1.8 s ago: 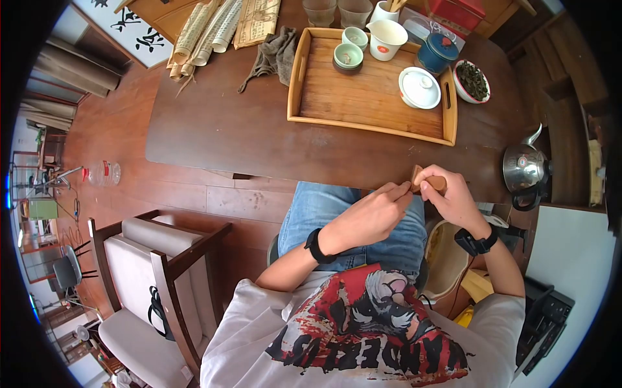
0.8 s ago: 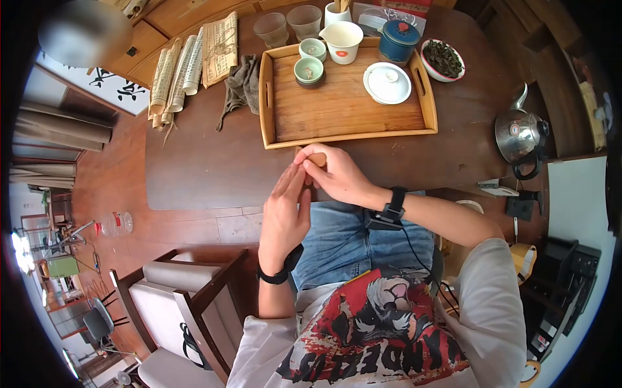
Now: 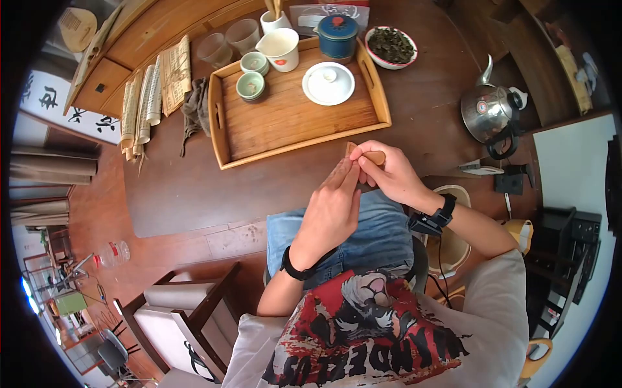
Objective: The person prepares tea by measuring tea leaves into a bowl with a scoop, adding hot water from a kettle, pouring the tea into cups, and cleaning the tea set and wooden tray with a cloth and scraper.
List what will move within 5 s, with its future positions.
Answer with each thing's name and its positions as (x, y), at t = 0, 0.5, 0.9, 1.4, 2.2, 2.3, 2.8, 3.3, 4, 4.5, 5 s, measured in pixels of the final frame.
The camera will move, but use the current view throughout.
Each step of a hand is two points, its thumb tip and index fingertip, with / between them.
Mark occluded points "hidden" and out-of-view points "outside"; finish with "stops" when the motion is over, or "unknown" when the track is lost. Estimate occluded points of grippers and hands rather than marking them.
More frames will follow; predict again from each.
brown wooden scraper: (363, 154) (401, 152) (361, 147) (440, 144) (411, 121) (415, 136) (307, 199) (268, 201) (408, 180) (258, 193) (373, 174)
left hand: (355, 192)/(359, 161) (391, 190)/(398, 162) (355, 184)/(358, 162) (430, 173)/(436, 158) (352, 133)/(353, 102) (342, 132)/(343, 101) (213, 150)/(209, 126) (193, 162)/(188, 142) (231, 144)/(227, 122) (206, 163)/(200, 141) (222, 156)/(220, 133)
right hand: (358, 161)/(351, 161) (394, 155)/(387, 155) (352, 153)/(345, 154) (433, 145)/(427, 143) (419, 136)/(415, 120) (424, 152)/(420, 136) (331, 200)/(312, 192) (285, 198)/(267, 198) (435, 176)/(409, 177) (274, 189)/(257, 191) (397, 172)/(372, 172)

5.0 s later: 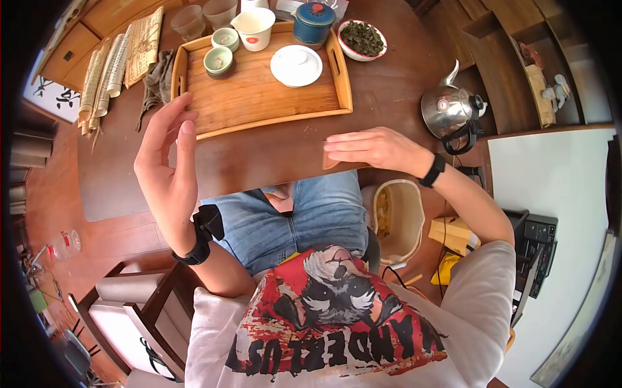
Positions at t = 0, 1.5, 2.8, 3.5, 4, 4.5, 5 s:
brown wooden scraper: (331, 157) (385, 148) (217, 93) (168, 123) (148, 138) (138, 93) (224, 87)
left hand: (186, 122)/(187, 99) (238, 115)/(239, 93) (130, 160)/(124, 145) (118, 174)/(115, 160) (117, 178)/(112, 164) (115, 185)/(111, 172) (129, 167)/(125, 153)
right hand: (356, 157)/(331, 155) (403, 155)/(388, 144) (221, 89)/(221, 83) (159, 93)/(161, 93) (161, 137)/(166, 136) (143, 91)/(147, 90) (232, 79)/(228, 81)

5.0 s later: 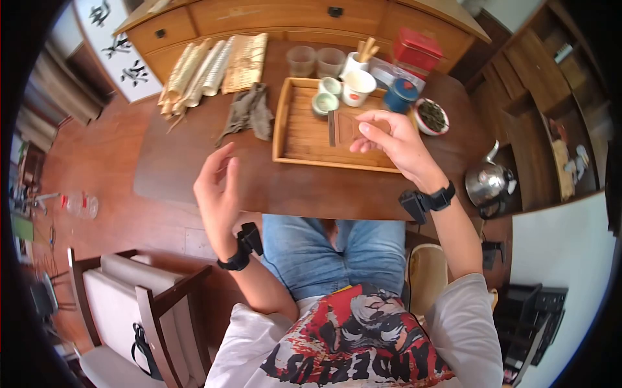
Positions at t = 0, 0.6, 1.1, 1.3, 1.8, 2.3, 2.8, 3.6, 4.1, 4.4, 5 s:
brown wooden scraper: (350, 128) (454, 183) (447, 171) (445, 195) (452, 148) (443, 178) (428, 201) (451, 224) (456, 189) (456, 200) (459, 237)
left hand: (235, 159)/(232, 146) (305, 148)/(303, 135) (305, 148)/(305, 134) (307, 146)/(307, 133) (310, 148)/(311, 135) (310, 144)/(310, 131) (317, 149)/(318, 135) (332, 152)/(331, 138) (341, 159)/(341, 143) (334, 156)/(335, 142) (333, 158)/(334, 142)
right hand: (361, 125)/(352, 125) (460, 187)/(458, 183) (451, 177)/(448, 171) (451, 204)/(448, 195) (454, 154)/(452, 148) (448, 185)/(446, 180) (441, 208)/(435, 200) (466, 228)/(454, 221) (463, 195)/(459, 188) (464, 205)/(460, 199) (460, 240)/(457, 234)

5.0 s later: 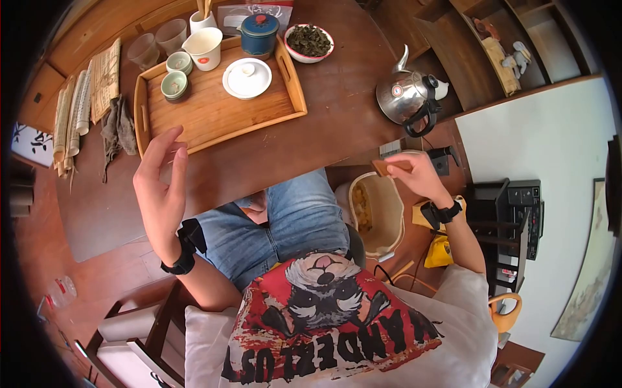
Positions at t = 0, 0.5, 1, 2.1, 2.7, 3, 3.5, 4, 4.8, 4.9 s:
brown wooden scraper: (388, 167) (245, 125) (110, 150) (120, 144) (114, 142) (114, 148) (111, 153) (160, 122) outside outside
left hand: (180, 150)/(178, 130) (142, 169)/(140, 154) (136, 174)/(129, 164) (106, 177)/(116, 148) (106, 176)/(120, 146) (102, 181)/(115, 149) (98, 185)/(113, 154) (145, 141)/(147, 130) outside (180, 1)/(176, 3)
right hand: (390, 171)/(385, 164) (247, 122)/(241, 117) (117, 147)/(115, 144) (123, 139)/(123, 134) (118, 138)/(120, 133) (125, 144)/(129, 144) (121, 150)/(123, 148) (162, 117)/(158, 112) (314, 110)/(302, 105) (331, 113)/(320, 107)

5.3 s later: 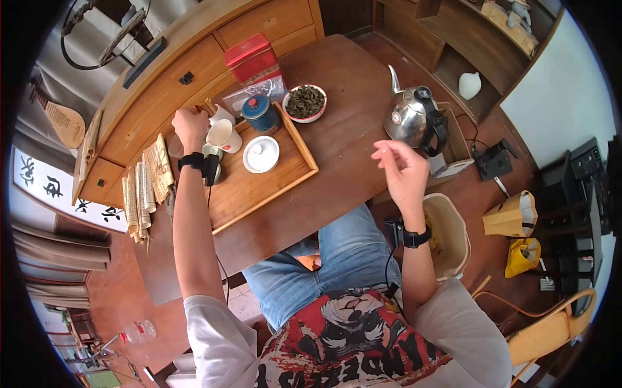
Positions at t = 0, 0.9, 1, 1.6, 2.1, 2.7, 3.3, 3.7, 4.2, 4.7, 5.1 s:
stainless steel kettle: (411, 118) (419, 122) (418, 122) (367, 123) (342, 134) (344, 139) (345, 135) (349, 134) stops
left hand: (201, 113)/(199, 117) (414, 112)/(421, 88) (422, 116)/(427, 90) (391, 126)/(382, 87) unknown
right hand: (382, 147)/(378, 144) (448, 118)/(432, 139) (449, 117)/(433, 140) (415, 111)/(393, 121) (384, 118)/(366, 135) (384, 116)/(371, 135) (384, 118)/(374, 142) (387, 121)/(375, 142) (393, 114)/(393, 117) (265, 150)/(259, 135) (278, 151)/(270, 128)

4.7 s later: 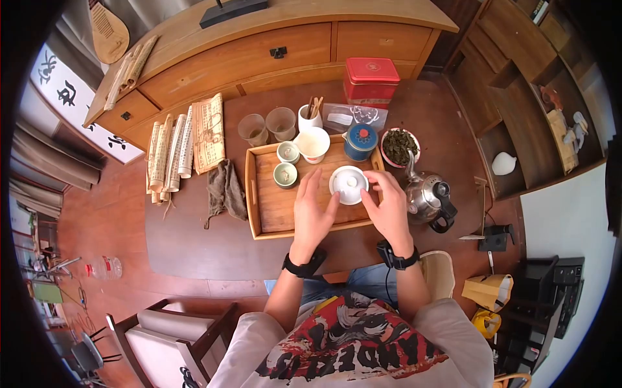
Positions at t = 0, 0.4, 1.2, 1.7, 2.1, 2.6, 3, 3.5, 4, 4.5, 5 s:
pale green teacup: (285, 174) (285, 174) (290, 190) (277, 217) (275, 218) (305, 208) (305, 217) stops
dark brown teacup: (286, 184) (286, 184) (291, 199) (279, 226) (277, 226) (277, 219) stops
left hand: (334, 194)/(320, 168) (355, 192)/(340, 163) (297, 202)/(282, 175) (285, 230)/(262, 197) (278, 231)/(254, 198) (286, 232)/(261, 200) (285, 229)/(266, 198) (286, 233)/(264, 197) (286, 233)/(266, 197) (280, 200)/(260, 163) (293, 166)/(287, 139)
right hand: (364, 190)/(365, 174) (371, 193)/(374, 169) (354, 213)/(347, 198) (308, 227)/(301, 210) (278, 228)/(267, 199) (302, 216)/(301, 194) (307, 225)/(303, 200) (303, 225)/(307, 204) (304, 227)/(298, 201) (302, 214)/(302, 190) (306, 217)/(305, 198)

